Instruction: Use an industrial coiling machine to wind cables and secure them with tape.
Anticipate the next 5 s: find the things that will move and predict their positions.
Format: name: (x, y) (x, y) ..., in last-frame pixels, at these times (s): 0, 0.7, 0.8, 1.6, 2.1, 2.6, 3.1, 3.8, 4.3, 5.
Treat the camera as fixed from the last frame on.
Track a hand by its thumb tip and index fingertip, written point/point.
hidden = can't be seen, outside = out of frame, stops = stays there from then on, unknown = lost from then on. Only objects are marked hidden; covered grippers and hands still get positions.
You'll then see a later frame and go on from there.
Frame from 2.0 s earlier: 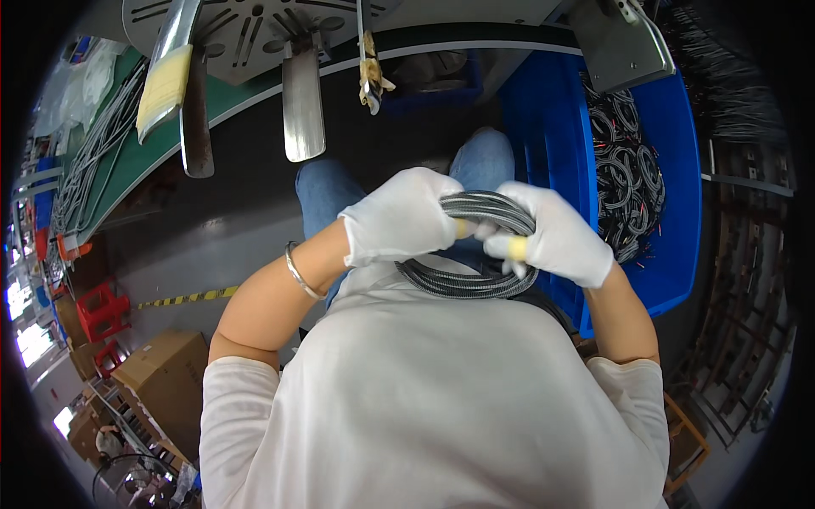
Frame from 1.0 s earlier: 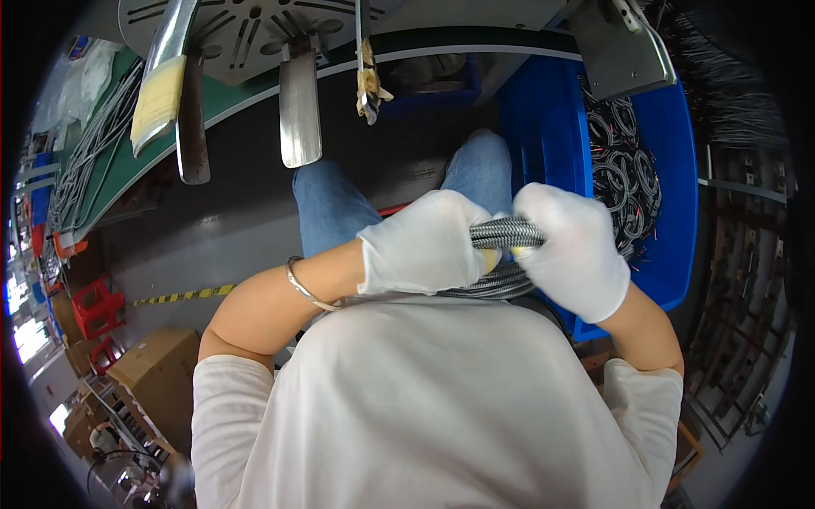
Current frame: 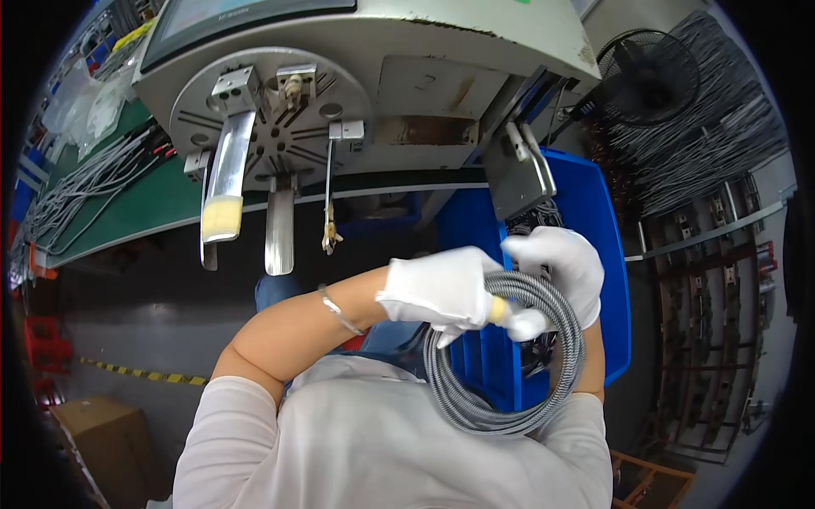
gray braided cable with red and black plugs: (504, 352) (579, 277) (572, 231) (552, 121) (520, 269) (481, 262) (460, 280) (459, 293) (458, 288) (467, 272)
left hand: (512, 311)/(495, 316) (556, 245)/(552, 199) (544, 201)/(536, 165) (524, 112)/(512, 103) (465, 229)/(469, 199) (454, 266)/(468, 221) (465, 277)/(478, 230) (451, 295)/(440, 289) (435, 299)/(441, 280) (426, 268)/(427, 238)
right hand: (522, 291)/(524, 256) (602, 178)/(586, 190) (582, 154)/(568, 164) (542, 113)/(539, 110) (541, 195)/(538, 175) (499, 263)/(490, 242) (460, 278)/(460, 255) (476, 273)/(469, 256) (491, 257)/(481, 248) (511, 246)/(498, 238)

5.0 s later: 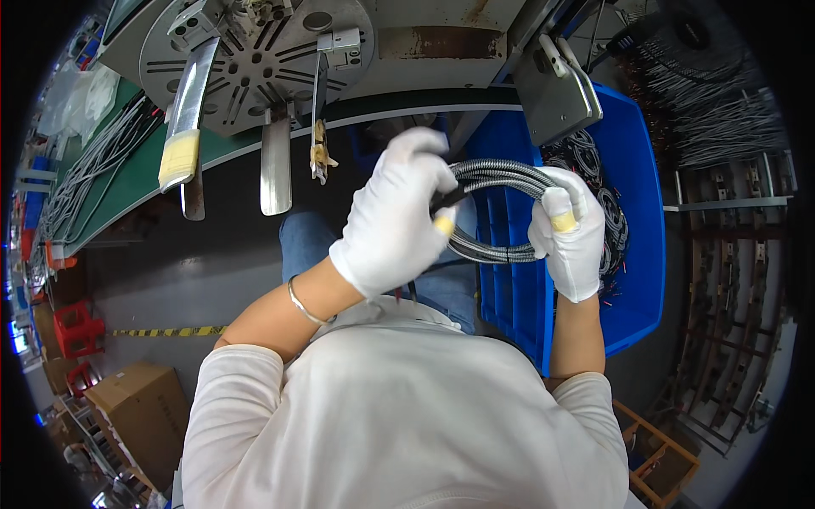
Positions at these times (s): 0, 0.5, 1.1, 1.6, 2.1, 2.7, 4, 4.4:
gray braided cable with red and black plugs: (494, 210) (477, 125) (506, 150) (509, 180) (496, 235) (488, 238) (491, 231) (518, 222)
left hand: (447, 205)/(447, 170) (454, 164)/(440, 142) (493, 209)/(481, 187) (487, 187)/(470, 132) (474, 244)/(467, 219) (459, 229)/(457, 216) (486, 248)/(472, 258) (522, 234)/(509, 226)
right hand: (547, 182)/(531, 172) (501, 185)/(521, 149) (538, 167)/(520, 182) (547, 198)/(536, 213) (495, 250)/(500, 232) (496, 241)/(494, 222) (496, 214)/(517, 227) (517, 213)/(508, 191)

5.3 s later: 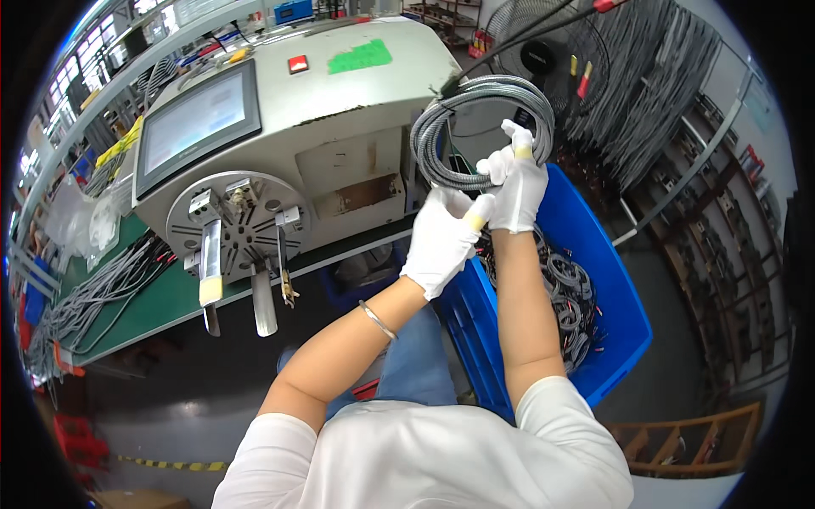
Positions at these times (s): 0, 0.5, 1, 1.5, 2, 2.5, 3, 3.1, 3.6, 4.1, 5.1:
gray braided cable with red and black plugs: (483, 132) (466, 131) (456, 137) (461, 148) (498, 167) (557, 242) hidden hidden hidden hidden hidden
gray braided cable with red and black plugs: hidden hidden hidden hidden (116, 311) (116, 311) (116, 332) (115, 339) (63, 290) (94, 287) (166, 260)
left hand: (482, 199)/(478, 210) (440, 146)/(449, 162) (421, 149)/(426, 154) (429, 152)/(419, 155) (459, 200)/(445, 190) (169, 325)/(166, 319) (140, 304)/(140, 303) (134, 302)/(135, 302) (121, 206)/(119, 192) (231, 300)/(234, 286) (186, 284)/(185, 279)
right hand: (522, 127)/(499, 127) (482, 128)/(472, 146) (455, 134)/(453, 145) (458, 140)/(458, 139) (529, 175)/(524, 158) (587, 247)/(577, 244) (531, 275)/(525, 277) (540, 267)/(534, 271) (545, 194)/(533, 184) (542, 168)/(527, 158) (274, 211)/(284, 210)

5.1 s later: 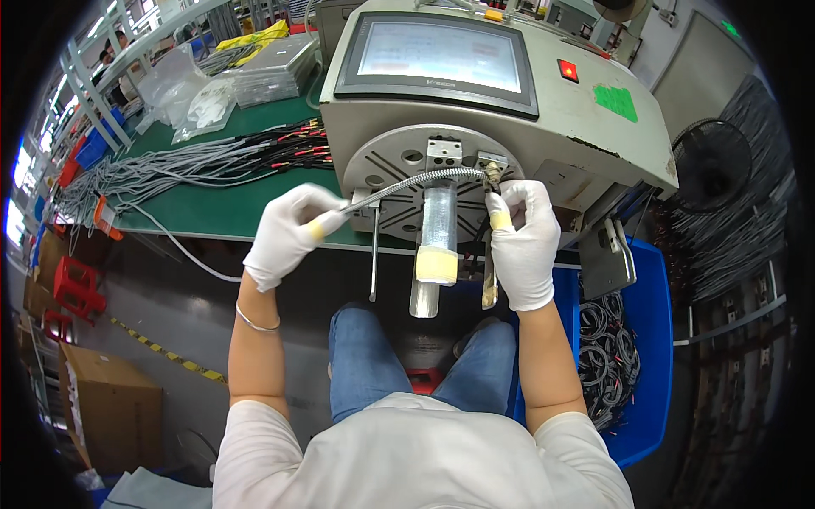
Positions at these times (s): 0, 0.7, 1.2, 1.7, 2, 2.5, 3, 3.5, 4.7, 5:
gray braided cable with red and black plugs: (382, 193) (326, 223) (372, 214) (422, 213) (432, 223) (425, 239) (426, 228) (428, 306) (497, 338) (502, 337)
left hand: (338, 215)/(337, 209) (283, 249)/(286, 244) (283, 260)/(284, 257) (288, 276)/(287, 274) (290, 274)/(290, 270) (304, 277)/(306, 274) (376, 301)/(376, 254) (401, 296)/(399, 277) (485, 330)/(473, 330) (496, 333)/(483, 331)
right hand: (492, 197)/(506, 204) (538, 269)/(537, 265) (549, 284)/(546, 280) (547, 288)/(546, 283) unknown

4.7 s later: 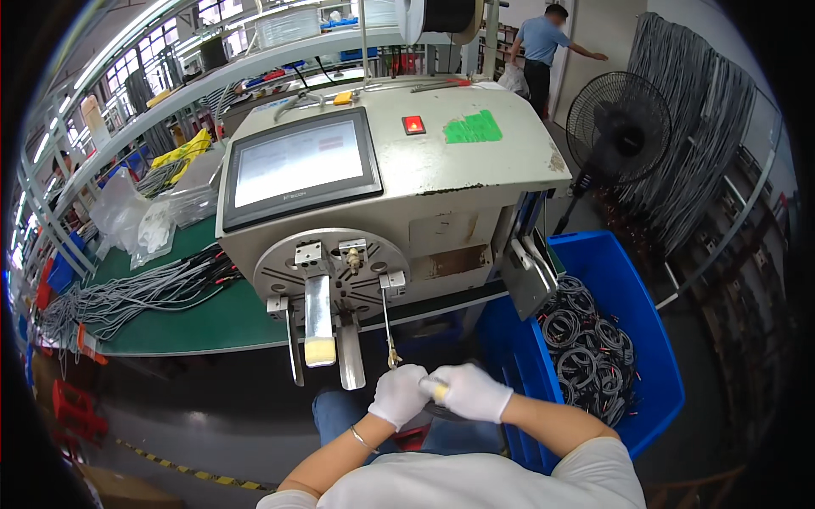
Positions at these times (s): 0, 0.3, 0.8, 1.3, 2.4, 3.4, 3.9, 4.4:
gray braided cable with red and black plugs: (430, 388) (436, 386) (503, 418) (583, 363) (546, 228) (514, 349) (510, 354) (508, 356)
left hand: (433, 381)/(424, 383) (446, 379)/(434, 382) (509, 385)/(504, 386) (540, 317)/(548, 305) (522, 236)/(509, 224) (501, 353)/(499, 324) (501, 376)/(493, 373) (508, 381)/(499, 376)
right hand: (427, 388)/(430, 381) (434, 383)/(438, 380) (495, 370)/(488, 354) (580, 280)/(574, 294) (537, 224)/(542, 212) (529, 338)/(522, 324) (530, 330)/(520, 328) (508, 339)/(510, 346)

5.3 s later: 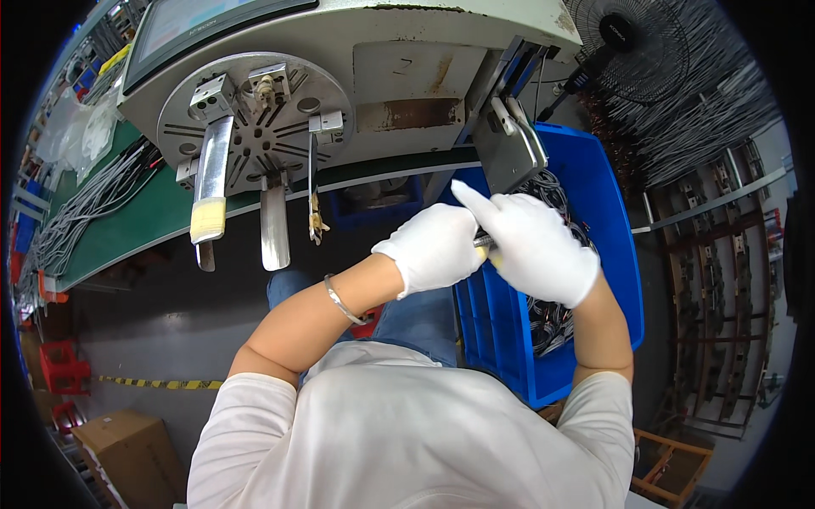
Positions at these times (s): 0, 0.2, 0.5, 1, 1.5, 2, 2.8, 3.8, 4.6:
gray braided cable with red and black plugs: (484, 242) (497, 249) (599, 208) (566, 112) (540, 77) (534, 80) (610, 222) hidden hidden
gray braided cable with red and black plugs: hidden hidden hidden hidden hidden hidden hidden (88, 209) (96, 235)
left hand: (478, 255)/(463, 242) (480, 264)/(470, 246) (542, 381)/(567, 369) (551, 153)/(540, 143) (508, 90)/(501, 88) (499, 88)/(485, 88) (332, 255)/(330, 251) (88, 112)/(91, 114) (256, 171)/(264, 157)
right hand: (492, 241)/(472, 204) (501, 233)/(481, 202) (633, 195)/(639, 180) (582, 119)/(567, 124) (543, 78)/(537, 85) (529, 99)/(525, 93) (613, 220)/(609, 212) (566, 224)/(555, 224) (560, 136)/(531, 132)

